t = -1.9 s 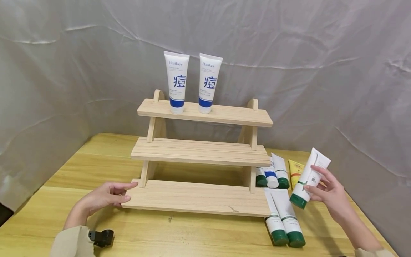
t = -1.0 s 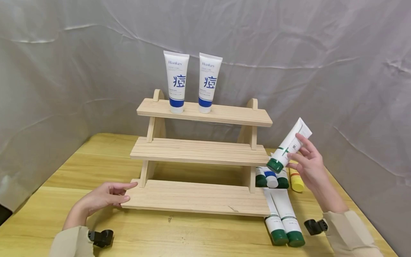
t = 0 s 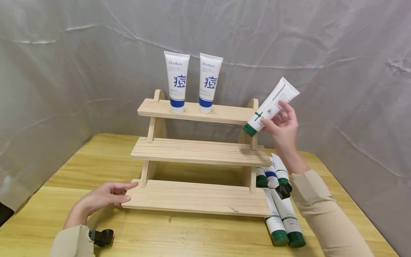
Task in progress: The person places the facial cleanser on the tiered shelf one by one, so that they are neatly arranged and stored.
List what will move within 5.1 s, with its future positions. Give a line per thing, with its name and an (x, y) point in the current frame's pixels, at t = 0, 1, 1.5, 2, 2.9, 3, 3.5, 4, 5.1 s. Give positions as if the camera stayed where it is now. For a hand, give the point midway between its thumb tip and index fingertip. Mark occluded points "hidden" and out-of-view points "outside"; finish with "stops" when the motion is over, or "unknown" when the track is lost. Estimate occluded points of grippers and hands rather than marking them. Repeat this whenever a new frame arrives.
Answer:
white tube with green cross and green cap: (270, 107) (253, 88) (244, 87) stops
right hand: (271, 110) (252, 94) (244, 94) (241, 95) (250, 105) (251, 107) (261, 119) (267, 134) (284, 171)

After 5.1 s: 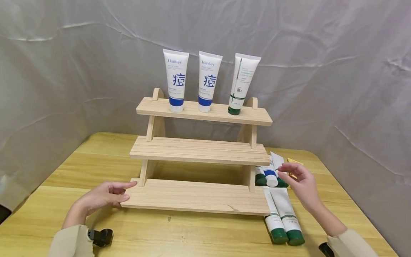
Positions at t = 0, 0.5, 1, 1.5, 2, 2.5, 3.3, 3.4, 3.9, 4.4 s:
white tube with green band and green cap: (287, 216) (287, 216) (287, 216) (287, 216) (287, 216) (288, 216) (295, 207) (295, 206) (290, 194) (286, 177)
right hand: (283, 170) (287, 187) (292, 199) (290, 205) (289, 208) (285, 206) (292, 198) (293, 196) (292, 186) (289, 173)

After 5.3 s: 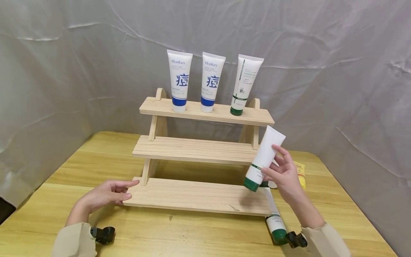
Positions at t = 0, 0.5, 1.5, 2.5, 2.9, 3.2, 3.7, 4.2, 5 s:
white tube with green band and green cap: (264, 158) (242, 143) (203, 125) (179, 121) stops
right hand: (268, 157) (245, 142) (203, 127) (178, 124) (177, 125) (178, 129) (199, 139) (214, 148) (241, 164)

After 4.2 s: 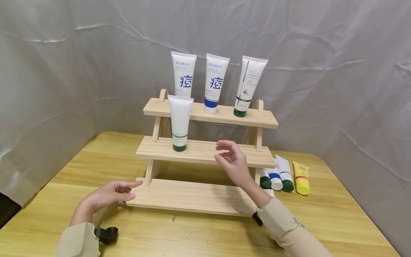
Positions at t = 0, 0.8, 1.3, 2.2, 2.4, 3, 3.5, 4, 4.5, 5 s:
white tube with green band and green cap: (270, 194) (270, 194) (270, 194) (270, 194) (270, 194) (270, 194) (270, 194) (278, 220) (282, 221) (286, 209)
right hand: (217, 149) (245, 166) (265, 175) (278, 195) (277, 200) (276, 207) (275, 209) (273, 210) (277, 214) (283, 204)

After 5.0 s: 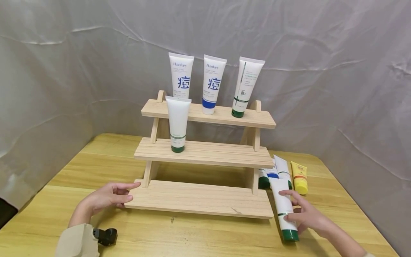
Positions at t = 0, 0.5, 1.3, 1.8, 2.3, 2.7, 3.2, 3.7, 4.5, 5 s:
white tube with green band and green cap: (284, 209) (285, 194) (275, 173) (264, 159) (251, 144) (237, 136) (221, 128) (212, 126) stops
right hand: (281, 204) (283, 189) (276, 171) (266, 157) (252, 146) (238, 137) (221, 131) (212, 129) (208, 132) (215, 141)

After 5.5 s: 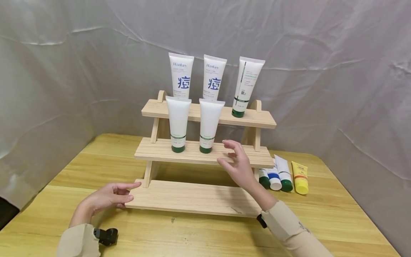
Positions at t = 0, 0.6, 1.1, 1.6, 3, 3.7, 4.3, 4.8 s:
right hand: (221, 151) (235, 159) (251, 164) (275, 169) (300, 176) stops

